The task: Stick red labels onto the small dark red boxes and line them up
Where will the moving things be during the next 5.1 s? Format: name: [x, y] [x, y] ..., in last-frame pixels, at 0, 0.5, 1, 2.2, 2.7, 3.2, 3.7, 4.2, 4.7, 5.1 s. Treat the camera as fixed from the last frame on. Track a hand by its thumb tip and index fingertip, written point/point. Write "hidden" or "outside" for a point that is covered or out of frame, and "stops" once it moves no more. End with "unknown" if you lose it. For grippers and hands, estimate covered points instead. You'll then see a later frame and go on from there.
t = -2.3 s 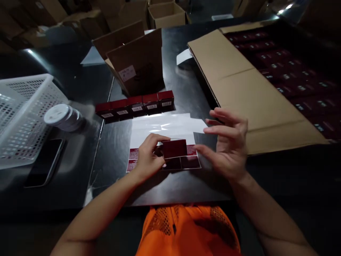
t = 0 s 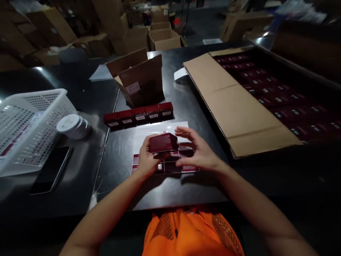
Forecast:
small dark red box: [163, 144] [182, 108] [179, 107] stops
white sheet of red labels: [164, 149] [164, 149] [167, 152] [183, 142] [188, 146] stops
red label: hidden [162, 152] [162, 152] [162, 152] [162, 152] [162, 152] [163, 150] [163, 152] [163, 151] [174, 151]
left hand: [171, 151]/[161, 137] [175, 161]/[169, 142] [169, 160]/[166, 137] [160, 162]/[163, 144] stops
right hand: [179, 158]/[180, 130] [184, 109]/[183, 100] [184, 135]/[181, 121] [167, 156]/[166, 148] [167, 156]/[166, 148] [166, 156]/[167, 144] [168, 154]/[165, 148] [168, 151]/[167, 149] [169, 151]/[167, 150] [183, 153]/[183, 151]

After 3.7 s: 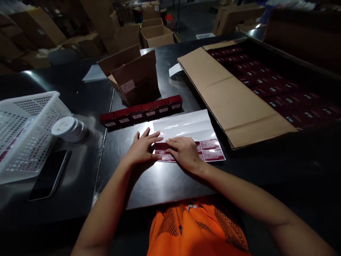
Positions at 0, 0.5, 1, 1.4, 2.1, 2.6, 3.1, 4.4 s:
small dark red box: hidden hidden hidden hidden hidden [207, 78] [165, 143] [162, 142]
red label: [161, 146] [162, 149] [162, 148] [172, 146] [237, 53] [196, 81] [177, 105] [188, 118]
left hand: [162, 157]/[163, 138] [163, 161]/[163, 138] [163, 160]/[163, 138] [161, 160]/[163, 139] [165, 167]/[167, 140] [170, 168]/[169, 137] [172, 160]/[156, 121] [163, 147]/[159, 133]
right hand: [167, 150]/[164, 145] [167, 148]/[166, 145] [168, 147]/[165, 146] [182, 148]/[181, 146] [253, 83]/[237, 58] [209, 88]/[235, 31] [171, 152]/[178, 114] [193, 124]/[199, 117]

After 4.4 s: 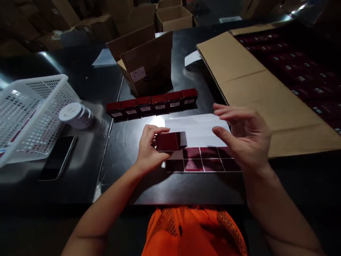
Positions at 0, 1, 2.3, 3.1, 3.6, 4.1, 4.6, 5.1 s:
small dark red box: [170, 142] [178, 149] [177, 137] [174, 134] [174, 133] [177, 139] [186, 151] [182, 148]
red label: [209, 118] [179, 149] [170, 135] hidden hidden hidden hidden hidden
red label: [192, 153] [192, 153] [192, 153] [189, 150] [189, 157] [203, 101] [209, 122] [215, 134]
left hand: [171, 147]/[169, 131] [175, 149]/[177, 140] [181, 145]/[172, 133] [178, 140]/[170, 131] [179, 140]/[169, 131] [178, 149]/[171, 130] [190, 165]/[183, 138] [182, 153]/[181, 141]
right hand: [213, 127]/[222, 119] [184, 141]/[185, 141] [197, 146]/[196, 135] [192, 152]/[194, 144] [197, 158]/[198, 159] [181, 154]/[209, 108] [194, 160]/[216, 131] [214, 144]/[223, 140]

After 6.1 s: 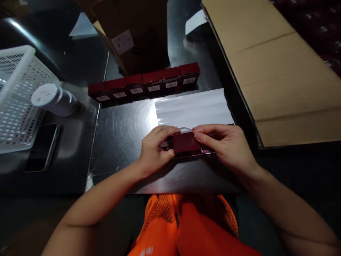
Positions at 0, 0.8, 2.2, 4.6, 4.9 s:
small dark red box: [185, 142] [185, 142] [206, 70] [210, 69] [210, 69]
small dark red box: hidden hidden hidden outside [321, 18]
red label: [207, 136] [207, 136] [207, 136] outside hidden
left hand: [180, 144]/[180, 133] [180, 144]/[180, 133] [179, 150]/[176, 129] [175, 152]/[179, 131] [181, 150]/[181, 117]
right hand: [193, 134]/[194, 132] [190, 136]/[191, 132] [200, 80]/[197, 65] outside unknown

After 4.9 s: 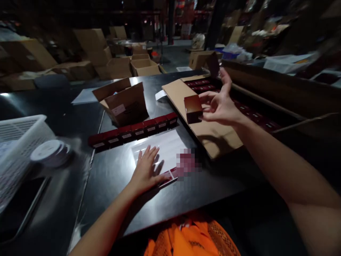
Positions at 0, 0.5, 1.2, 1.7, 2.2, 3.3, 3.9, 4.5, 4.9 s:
small dark red box: [193, 109] [161, 153] [156, 164] [161, 160] [160, 160] [158, 159] [162, 162] stops
red label: [213, 64] [157, 135] [173, 120] [170, 126] [170, 130] [165, 135] [162, 161] stops
left hand: [164, 175]/[160, 148] [162, 169]/[150, 145] [162, 178]/[155, 154] [162, 174]/[152, 148] [163, 173]/[154, 149] [162, 171]/[153, 153] [161, 171]/[158, 154] [163, 172]/[161, 156] [163, 172]/[161, 156]
right hand: [197, 115]/[217, 70] [167, 157]/[160, 137] [170, 170]/[175, 127] [164, 170]/[175, 134] [164, 170]/[174, 137] [163, 165]/[170, 138] [166, 154]/[167, 154] stops

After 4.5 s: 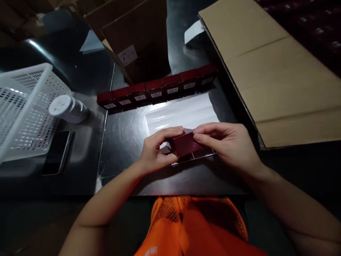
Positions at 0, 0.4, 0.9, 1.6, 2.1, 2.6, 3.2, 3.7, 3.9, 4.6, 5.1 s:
small dark red box: [185, 144] [185, 144] [185, 143] [173, 127] [176, 139] [172, 129] [169, 123] [172, 128] [173, 132] [177, 140] [177, 140]
white sheet of red labels: [184, 127] [184, 127] [184, 127] [184, 127] [184, 127] [169, 127] [168, 127] [166, 129] [164, 128] [162, 132] [162, 132]
red label: [185, 144] [186, 145] [186, 144] [164, 127] hidden hidden hidden hidden hidden hidden hidden
red label: hidden hidden hidden [195, 136] [195, 136] [195, 136] [195, 136] [195, 136] [195, 136] [196, 137] [197, 144]
left hand: [184, 154]/[184, 134] [184, 154]/[184, 134] [187, 158]/[184, 134] [170, 144]/[161, 120] [183, 150]/[175, 128] [174, 141]/[164, 121] [177, 131]/[165, 119] [179, 136]/[171, 121] [179, 139]/[167, 119] [182, 143]/[181, 132] [181, 142]/[178, 133]
right hand: [192, 137]/[193, 134] [192, 136]/[193, 134] [191, 139]/[192, 133] [202, 153]/[196, 115] [198, 144]/[192, 123] [192, 144]/[191, 129] [199, 138]/[195, 130] [200, 139]/[197, 130] [199, 138]/[200, 130] [200, 138]/[199, 137] [206, 142]/[201, 144]

